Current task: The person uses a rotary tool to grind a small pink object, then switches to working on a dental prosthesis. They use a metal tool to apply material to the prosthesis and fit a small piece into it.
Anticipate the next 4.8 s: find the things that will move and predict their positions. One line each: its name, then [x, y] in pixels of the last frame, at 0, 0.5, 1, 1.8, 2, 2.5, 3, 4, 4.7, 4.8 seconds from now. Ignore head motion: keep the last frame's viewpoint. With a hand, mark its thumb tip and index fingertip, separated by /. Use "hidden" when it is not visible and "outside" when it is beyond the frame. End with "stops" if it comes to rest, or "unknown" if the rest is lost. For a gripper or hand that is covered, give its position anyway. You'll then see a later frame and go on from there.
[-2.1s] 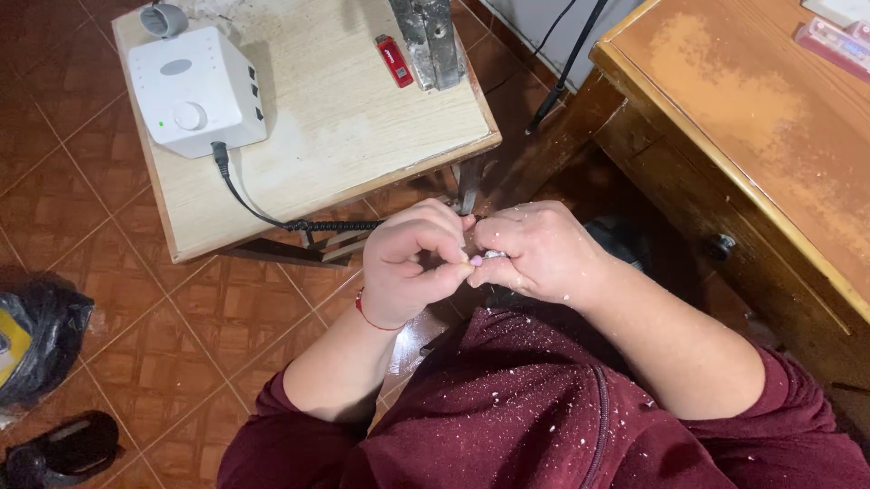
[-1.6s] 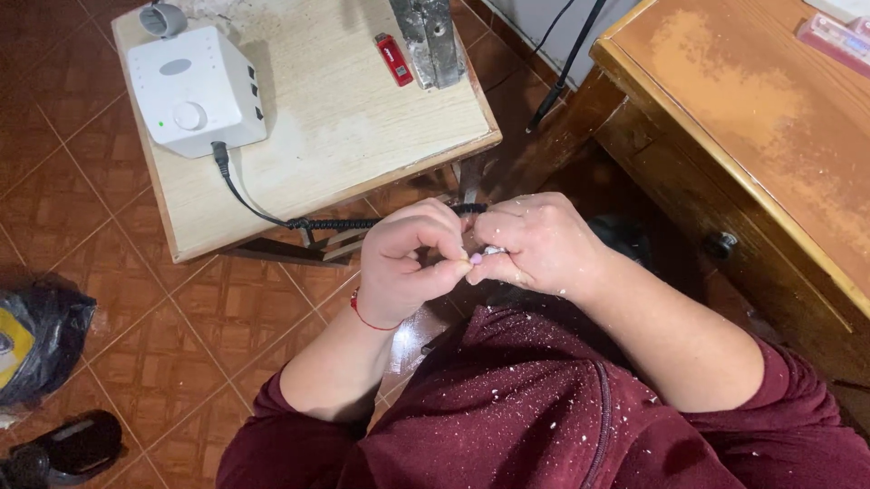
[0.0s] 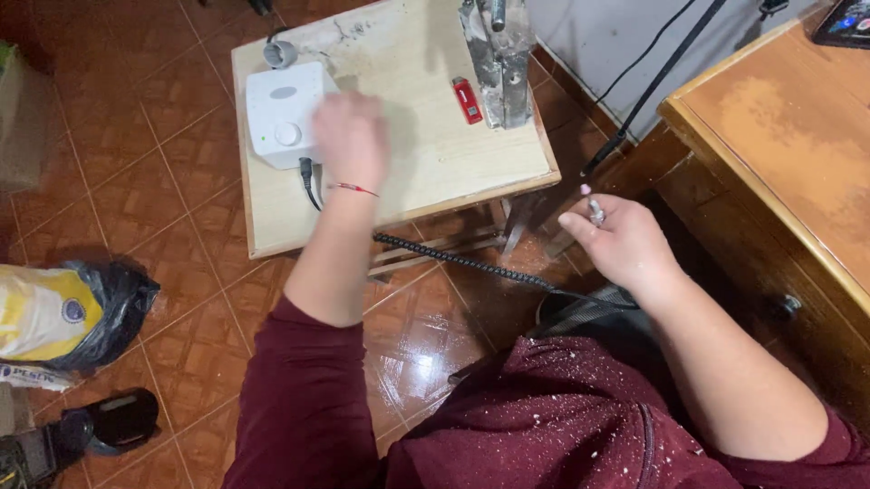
dark rotary handpiece with pink bit: [601, 221] [597, 243] [425, 139] [387, 143] [387, 143] [387, 143] hidden hidden hidden hidden
left hand: [381, 127]/[370, 105] [411, 172]/[373, 104] [442, 172]/[415, 120] [675, 327]/[693, 248] [571, 290]/[583, 256] [575, 347]/[572, 333] outside outside outside outside
right hand: [565, 219]/[570, 224] [567, 200]/[567, 210] [583, 195]/[592, 156] [609, 283]/[602, 253] [615, 372]/[621, 299] outside/[860, 482] outside outside outside outside

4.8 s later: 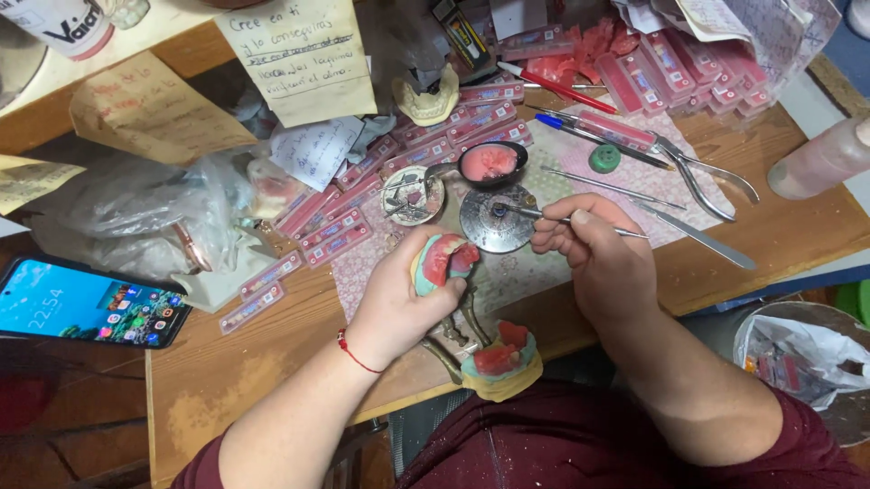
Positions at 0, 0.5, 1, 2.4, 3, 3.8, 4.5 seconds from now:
metal wax carving tool: [572, 221] [574, 224] [583, 224] [581, 215] [580, 217] [536, 280] [530, 278]
right hand: [584, 215]/[555, 210] [584, 218]/[556, 212] [585, 215]/[555, 212] [584, 214]/[554, 210] [585, 215]/[556, 210] [521, 296]/[494, 283] [521, 286]/[493, 278]

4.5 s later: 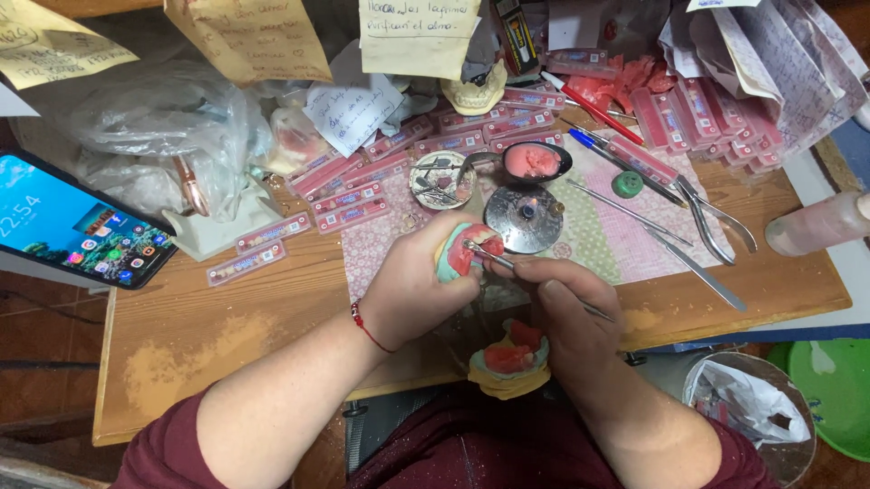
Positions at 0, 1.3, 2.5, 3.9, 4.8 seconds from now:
metal wax carving tool: [542, 283] [597, 237] [539, 284] [545, 294] [607, 220]
right hand: [551, 284]/[522, 272] [599, 226]/[574, 216] [542, 286]/[511, 273] [547, 285]/[513, 278] [609, 214]/[582, 198]

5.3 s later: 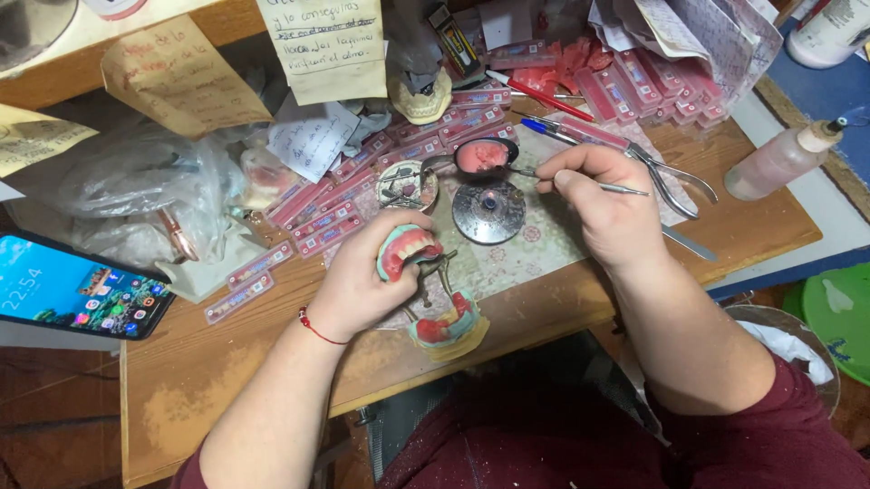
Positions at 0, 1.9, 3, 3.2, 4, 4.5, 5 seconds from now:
small artificial tooth: hidden hidden [434, 306] [415, 298] [404, 295] [414, 306] [413, 309]
dental models with pink wax denture on hinged articulator: [428, 288] [425, 295] [425, 295] [425, 295] [435, 297] stops
metal wax carving tool: [575, 182] hidden [578, 226] stops
left hand: [410, 270]/[424, 224] outside [446, 325]/[432, 314] [429, 305]/[407, 292] [406, 301]/[391, 302] [420, 313]/[405, 309] [418, 313]/[406, 312]
right hand: [563, 178]/[547, 173] [493, 274]/[494, 274] [443, 305]/[450, 308] [419, 284]/[424, 287] [441, 303]/[411, 244] [443, 292]/[419, 259] [439, 294]/[418, 264]

